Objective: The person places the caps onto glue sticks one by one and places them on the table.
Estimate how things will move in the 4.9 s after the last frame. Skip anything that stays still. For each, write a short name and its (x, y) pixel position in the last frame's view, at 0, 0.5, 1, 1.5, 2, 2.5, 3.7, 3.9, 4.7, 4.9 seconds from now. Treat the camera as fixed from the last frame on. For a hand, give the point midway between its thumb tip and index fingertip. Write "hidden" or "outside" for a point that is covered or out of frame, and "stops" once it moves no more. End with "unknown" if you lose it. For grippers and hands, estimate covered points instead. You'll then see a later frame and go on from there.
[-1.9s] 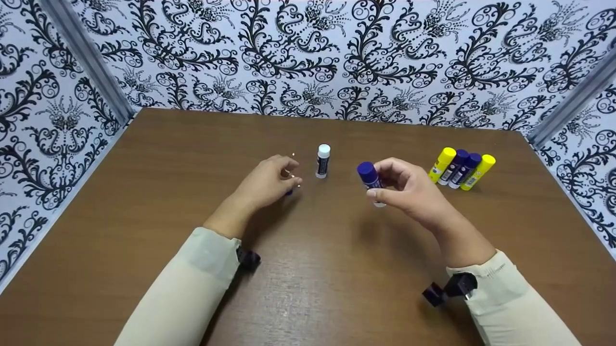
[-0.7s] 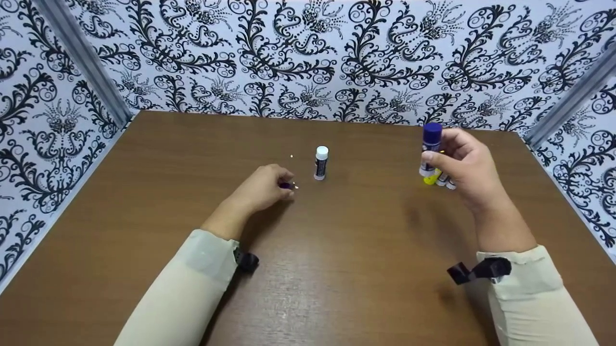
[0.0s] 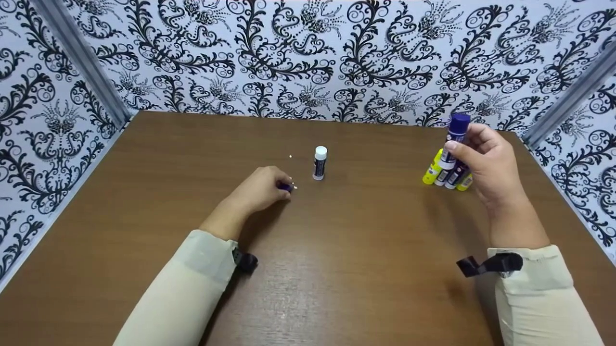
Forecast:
purple glue stick: (453, 141) (475, 138) (490, 140) (501, 140) (513, 141) (511, 150) (490, 172) (488, 174) stops
left hand: (293, 196) (294, 194) (294, 193) (295, 192) (297, 192) (297, 192) (299, 189) (299, 189) stops
right hand: (454, 140) (475, 137) (491, 138) (501, 138) (511, 140) (509, 151) (491, 173) (490, 175) stops

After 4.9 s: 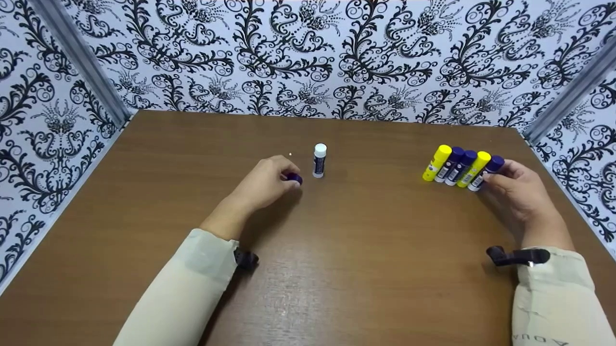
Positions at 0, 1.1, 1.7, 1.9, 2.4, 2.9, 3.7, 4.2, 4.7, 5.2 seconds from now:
right hand: (488, 174) (503, 156) (517, 143) (518, 141) (511, 137) (498, 135) (470, 138) (449, 140) (425, 139) (401, 134)

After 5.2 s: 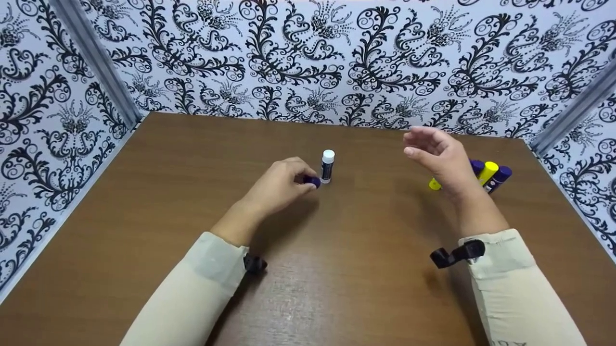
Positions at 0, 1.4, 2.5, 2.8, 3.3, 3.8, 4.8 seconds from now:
right hand: (409, 142) (357, 148) (335, 160) (332, 164) (327, 168) stops

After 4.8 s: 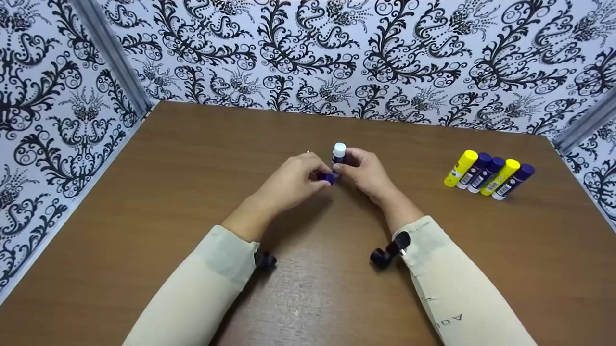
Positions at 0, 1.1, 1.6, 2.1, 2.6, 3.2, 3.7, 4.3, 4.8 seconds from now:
purple glue stick: (338, 161) (341, 156) (352, 157) (366, 158) (375, 161) (387, 157) (389, 157) (390, 158) (385, 163)
purple glue stick cap: (328, 178) (328, 176) (327, 176) (328, 175) (328, 175) (330, 174) (332, 170) (333, 164) (335, 163)
left hand: (332, 183) (332, 181) (332, 181) (333, 181) (334, 180) (335, 180) (337, 175) (338, 170) (340, 170)
right hand: (336, 165) (339, 161) (350, 160) (364, 163) (373, 166) (385, 161) (388, 159) (389, 160) (383, 166)

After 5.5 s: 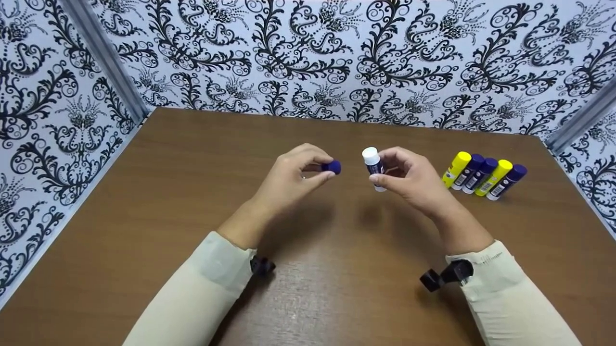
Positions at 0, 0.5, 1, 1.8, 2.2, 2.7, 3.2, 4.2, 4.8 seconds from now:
purple glue stick: (375, 169) (372, 174) (366, 177) (363, 184) (364, 184) (362, 187) stops
purple glue stick cap: (332, 167) (333, 167) (335, 169) (340, 174) (340, 177) (343, 184) (345, 185) stops
left hand: (337, 172) (337, 173) (339, 175) (344, 180) (345, 182) (347, 187) (348, 188) (351, 192) (352, 191)
right hand: (373, 172) (369, 177) (364, 182) (359, 188) (358, 190) (356, 193) stops

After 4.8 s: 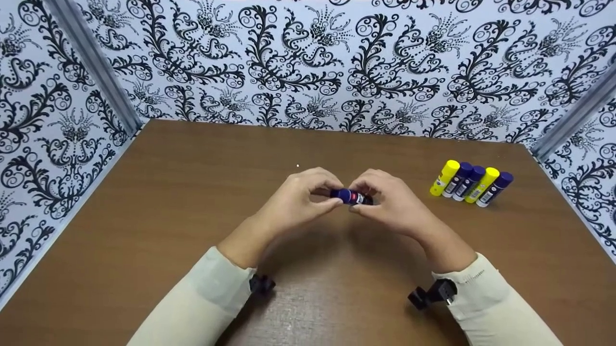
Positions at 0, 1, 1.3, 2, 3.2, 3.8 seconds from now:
purple glue stick: (356, 198) (381, 187) (405, 178) (471, 169) (532, 177) (510, 193)
purple glue stick cap: (341, 195) (369, 179) (397, 169) (474, 153) (544, 165) (521, 183)
left hand: (345, 201) (350, 194) (355, 193) (374, 182) (391, 192) (404, 196)
right hand: (351, 204) (377, 192) (402, 183) (469, 170) (529, 180) (506, 196)

